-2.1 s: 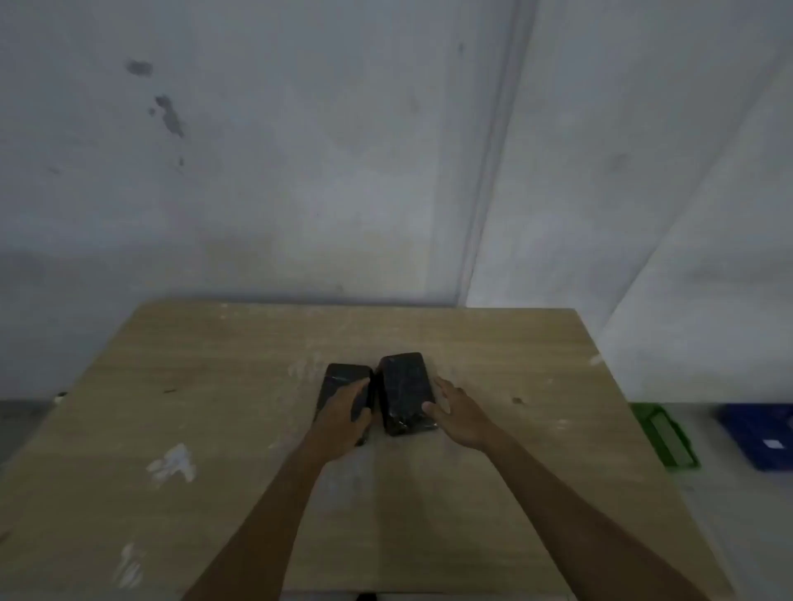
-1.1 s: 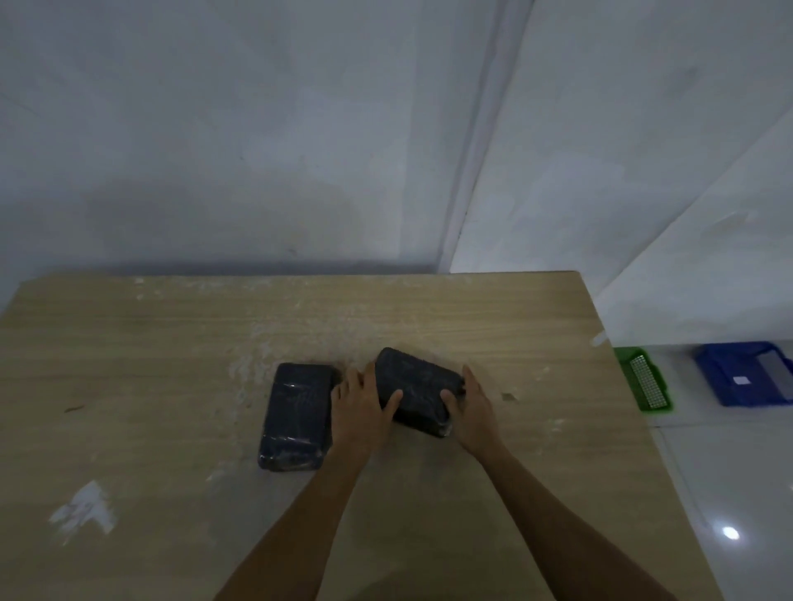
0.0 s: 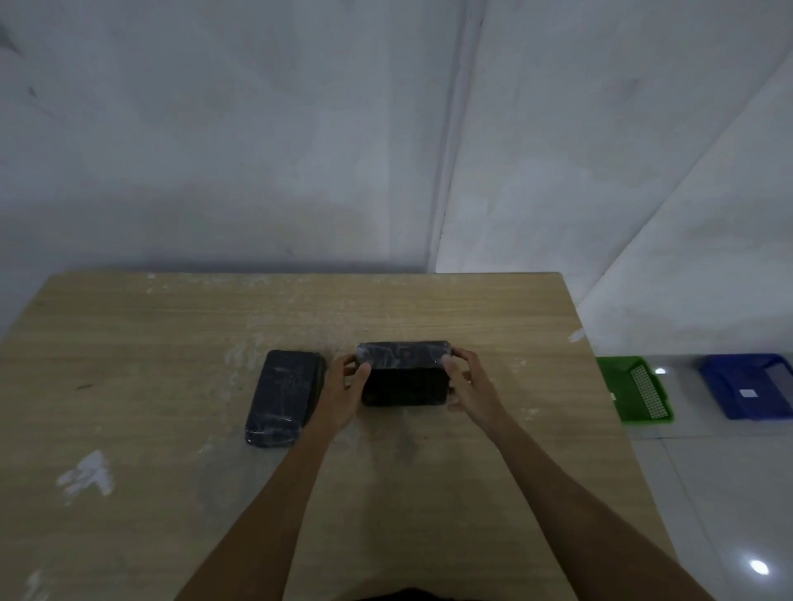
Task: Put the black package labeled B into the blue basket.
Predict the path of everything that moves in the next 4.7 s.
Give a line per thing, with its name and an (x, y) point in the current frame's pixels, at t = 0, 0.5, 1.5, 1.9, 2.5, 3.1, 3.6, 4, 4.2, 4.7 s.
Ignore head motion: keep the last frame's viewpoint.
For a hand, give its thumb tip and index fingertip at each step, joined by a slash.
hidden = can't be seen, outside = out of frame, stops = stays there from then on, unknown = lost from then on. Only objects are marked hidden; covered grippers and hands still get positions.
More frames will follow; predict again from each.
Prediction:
black package labeled B: (404, 373) (403, 393) (386, 392) (398, 391) (405, 355) (468, 266) (669, 314) outside outside outside
left hand: (367, 365)/(360, 358) (358, 403)/(355, 380) (374, 396)/(349, 375) (378, 396)/(350, 368) (369, 355)/(351, 326) (425, 256)/(404, 217) (631, 291)/(609, 243) outside outside outside
right hand: (444, 357)/(449, 353) (450, 401)/(454, 376) (425, 396)/(416, 375) (435, 382)/(447, 363) (447, 348)/(456, 328) (534, 253)/(538, 231) (769, 322)/(765, 291) outside outside outside

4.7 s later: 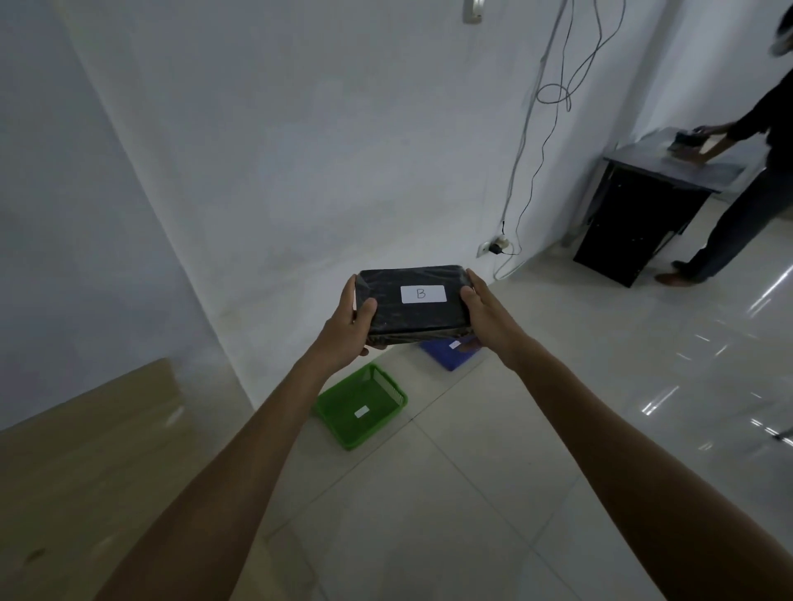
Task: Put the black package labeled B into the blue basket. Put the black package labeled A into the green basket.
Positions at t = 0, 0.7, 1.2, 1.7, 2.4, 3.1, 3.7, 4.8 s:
black package labeled B: (414, 302) (471, 216) (493, 200) (489, 201) (482, 231) (456, 310) (446, 331) (448, 330)
left hand: (374, 297)/(359, 270) (450, 210)/(435, 200) (479, 199)/(461, 194) (477, 202)/(458, 200) (474, 233)/(463, 238) (449, 317)/(447, 318) (442, 341)/(438, 339) (448, 225)/(438, 224)
right hand: (465, 286)/(462, 271) (499, 205)/(496, 202) (510, 189)/(503, 187) (504, 191)/(497, 190) (495, 225)/(487, 225) (468, 307)/(462, 304) (457, 327)/(452, 322) (471, 216)/(461, 211)

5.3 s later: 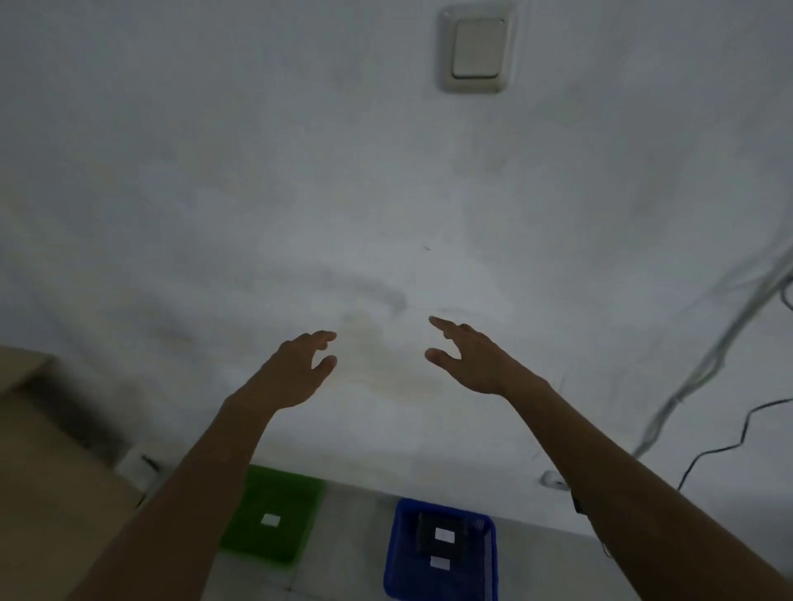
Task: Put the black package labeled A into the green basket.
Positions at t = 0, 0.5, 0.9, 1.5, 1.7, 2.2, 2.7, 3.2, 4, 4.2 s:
left hand: (334, 355)/(334, 332) (97, 491)/(98, 454) outside outside outside outside outside outside outside outside
right hand: (428, 349)/(434, 316) (243, 442)/(250, 395) outside/(10, 447) outside outside outside outside outside outside outside

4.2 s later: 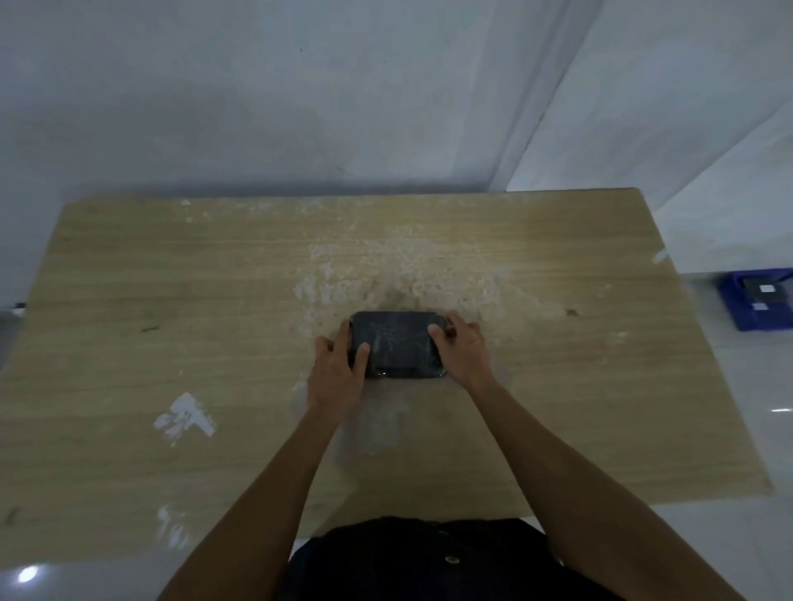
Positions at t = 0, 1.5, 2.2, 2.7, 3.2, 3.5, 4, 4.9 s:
black package labeled A: (399, 344) (412, 352) (460, 293) (605, 315) (744, 363) outside outside outside
left hand: (364, 344)/(342, 320) (369, 370)/(359, 334) (420, 299)/(402, 265) (585, 316)/(574, 272) (749, 362)/(739, 312) outside outside outside
right hand: (433, 326)/(444, 322) (459, 365)/(468, 333) (523, 294)/(528, 273) (711, 343)/(715, 315) outside outside outside outside

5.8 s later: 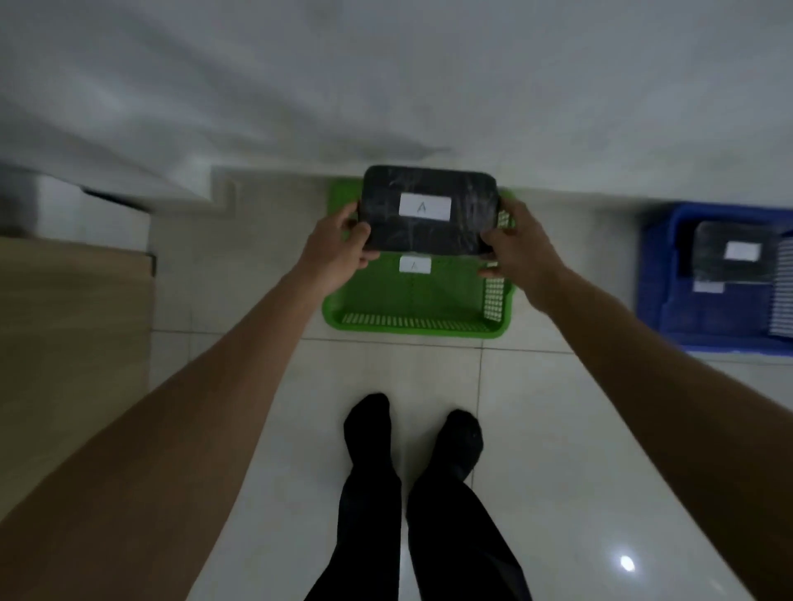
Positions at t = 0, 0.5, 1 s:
black package labeled A: (429, 211) (421, 230) (419, 229)
left hand: (366, 227)/(361, 205) (377, 241)/(371, 219) (375, 242)/(364, 217)
right hand: (480, 231)/(492, 201) (457, 248)/(469, 226) (458, 240)/(469, 215)

